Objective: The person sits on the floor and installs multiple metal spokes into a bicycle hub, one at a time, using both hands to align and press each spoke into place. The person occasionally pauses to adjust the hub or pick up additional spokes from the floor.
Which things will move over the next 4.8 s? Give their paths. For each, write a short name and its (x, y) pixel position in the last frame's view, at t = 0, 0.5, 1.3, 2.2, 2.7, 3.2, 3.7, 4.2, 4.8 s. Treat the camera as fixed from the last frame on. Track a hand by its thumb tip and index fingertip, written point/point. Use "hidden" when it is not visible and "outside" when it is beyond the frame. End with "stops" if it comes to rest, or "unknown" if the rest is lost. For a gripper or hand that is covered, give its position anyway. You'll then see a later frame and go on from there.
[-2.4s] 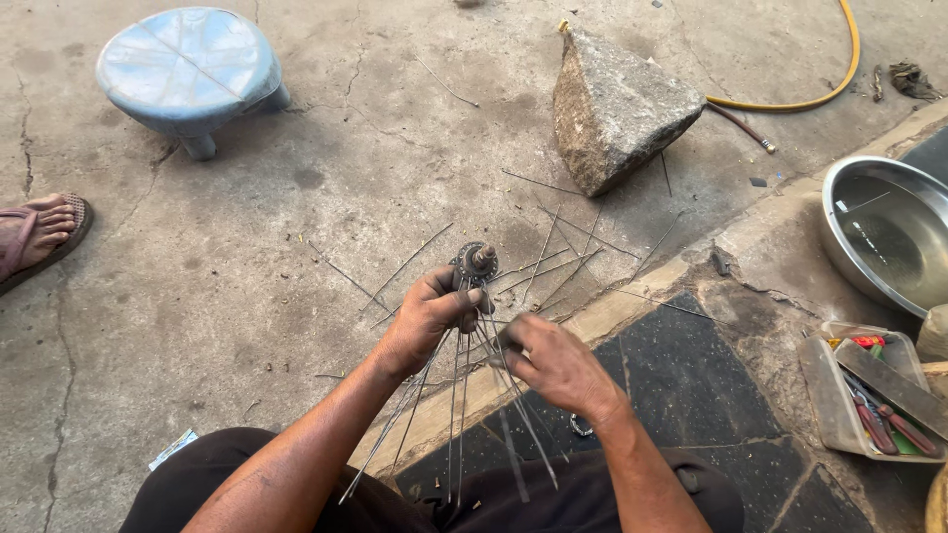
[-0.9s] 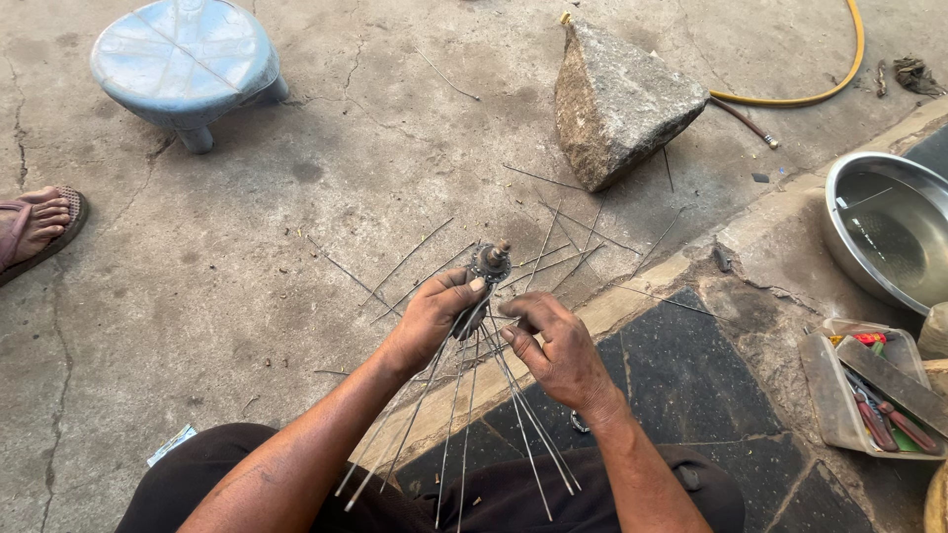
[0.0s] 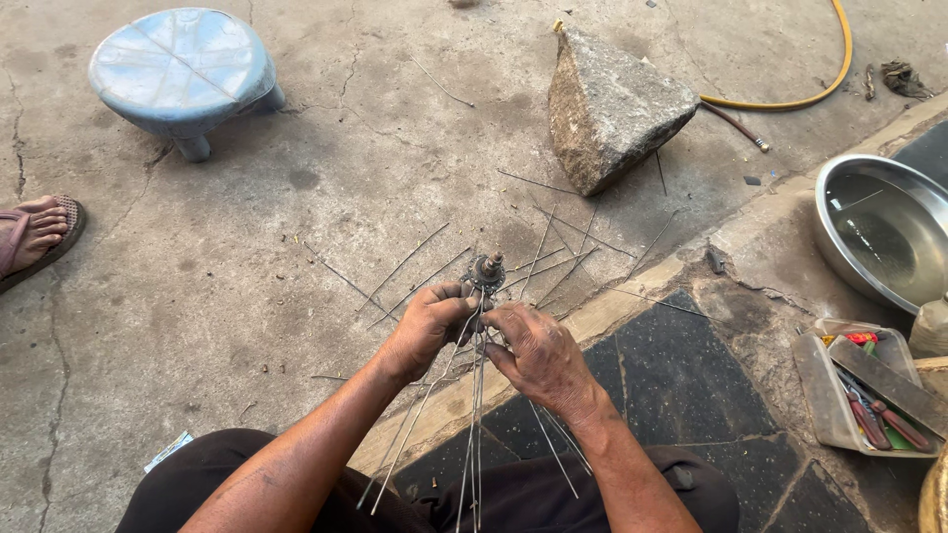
metal bicycle hub with spokes: (484, 278) (477, 271) (475, 270) (477, 268) (468, 267) (500, 296) (502, 291) (506, 298) (493, 284)
thin metal spoke: hidden hidden hidden hidden hidden hidden (540, 302) (560, 290) hidden
left hand: (474, 299)/(479, 307) (476, 296)/(474, 304) (471, 293)/(469, 302) (466, 291)/(466, 297) (453, 293)/(457, 296) (485, 327)/(495, 329) (489, 321)/(491, 327) (496, 329)/(490, 340) (479, 311)/(475, 321)
right hand: (486, 348)/(487, 317) (509, 344)/(490, 340) (527, 352)/(514, 334) (509, 364)/(510, 371) (516, 338)/(508, 348) (497, 331)/(485, 331) (513, 311)/(536, 267) (533, 305)/(531, 281) (564, 315)/(568, 282)

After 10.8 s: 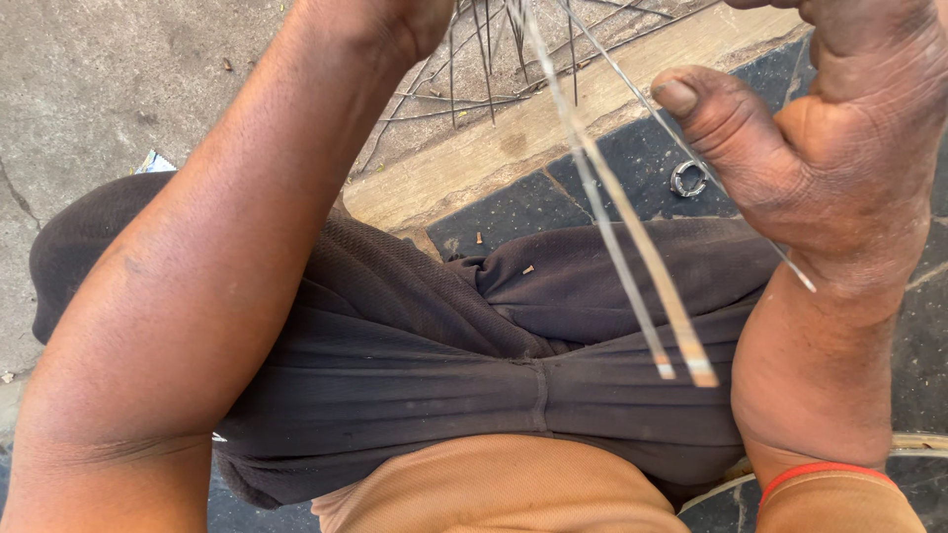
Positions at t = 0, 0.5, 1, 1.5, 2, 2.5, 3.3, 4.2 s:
metal bicycle hub with spokes: hidden hidden outside outside outside (580, 24) outside (605, 16)
right hand: (685, 114)/(766, 15) (613, 125)/(608, 40) (599, 120)/(602, 24) (615, 78)/(648, 36) (666, 1)/(663, 36) (871, 24)/(857, 54) outside/(659, 8) outside/(799, 12)

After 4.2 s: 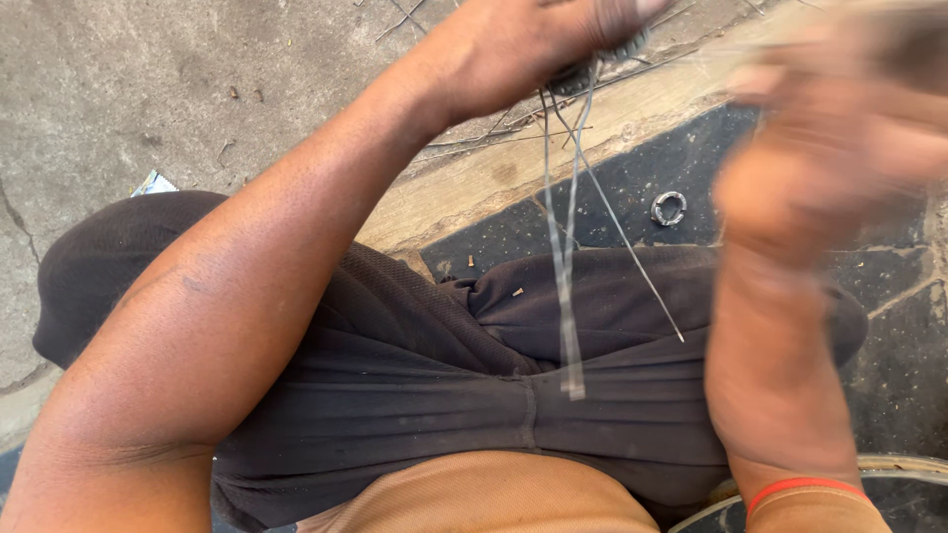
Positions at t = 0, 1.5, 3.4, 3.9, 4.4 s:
metal bicycle hub with spokes: (590, 62) (577, 55) (487, 68) (488, 76) (498, 67)
left hand: (637, 11)/(610, 35) (614, 9)/(598, 30) unknown
right hand: (745, 44)/(758, 66) (609, 64)/(615, 54) (474, 140)/(498, 37) (477, 141)/(489, 53) (478, 129)/(498, 55)

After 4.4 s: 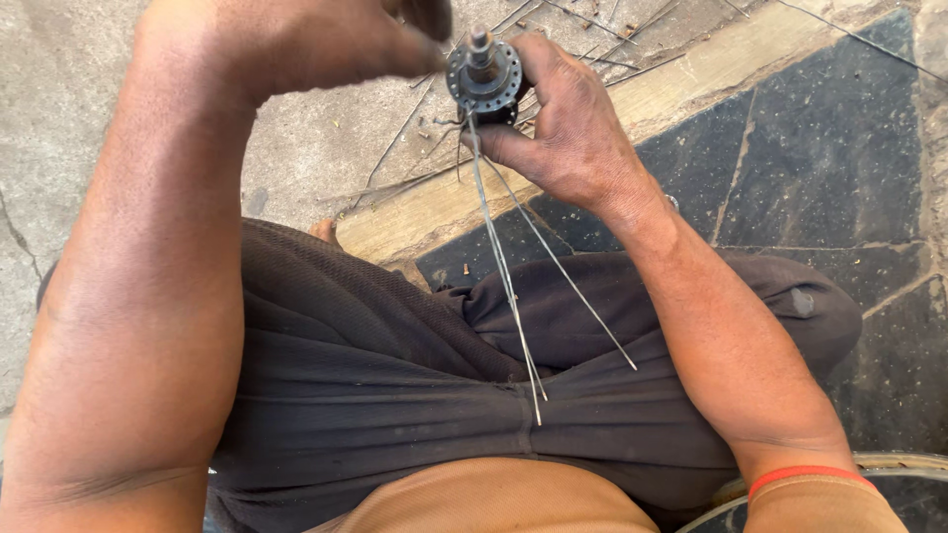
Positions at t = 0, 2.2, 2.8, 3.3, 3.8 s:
metal bicycle hub with spokes: (484, 78) (526, 61) (512, 61) (509, 66) (510, 71)
right hand: (467, 140)/(485, 67) (507, 98)/(527, 61) (498, 99)/(518, 69) stops

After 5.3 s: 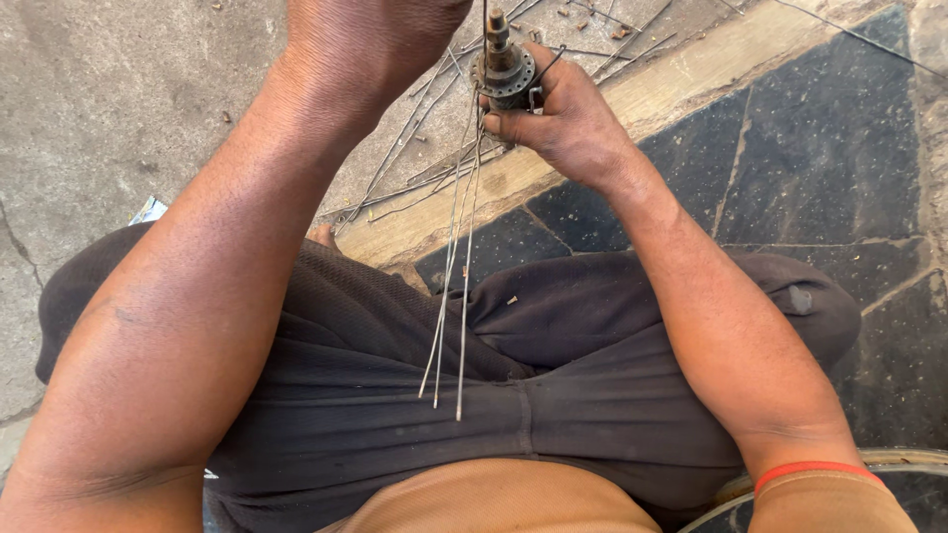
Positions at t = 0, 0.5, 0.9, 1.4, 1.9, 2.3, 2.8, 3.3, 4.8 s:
metal bicycle hub with spokes: (505, 74) (514, 70) (513, 71) (511, 74) (488, 81) (511, 70) (522, 53) (516, 44) (504, 54)
right hand: (481, 123)/(488, 90) (489, 117)/(495, 87) (490, 114)/(497, 85) (487, 115)/(490, 87) (475, 119)/(485, 96) (478, 98)/(485, 86) (481, 80)/(475, 44) (481, 77)/(485, 48) (469, 90)/(493, 70)

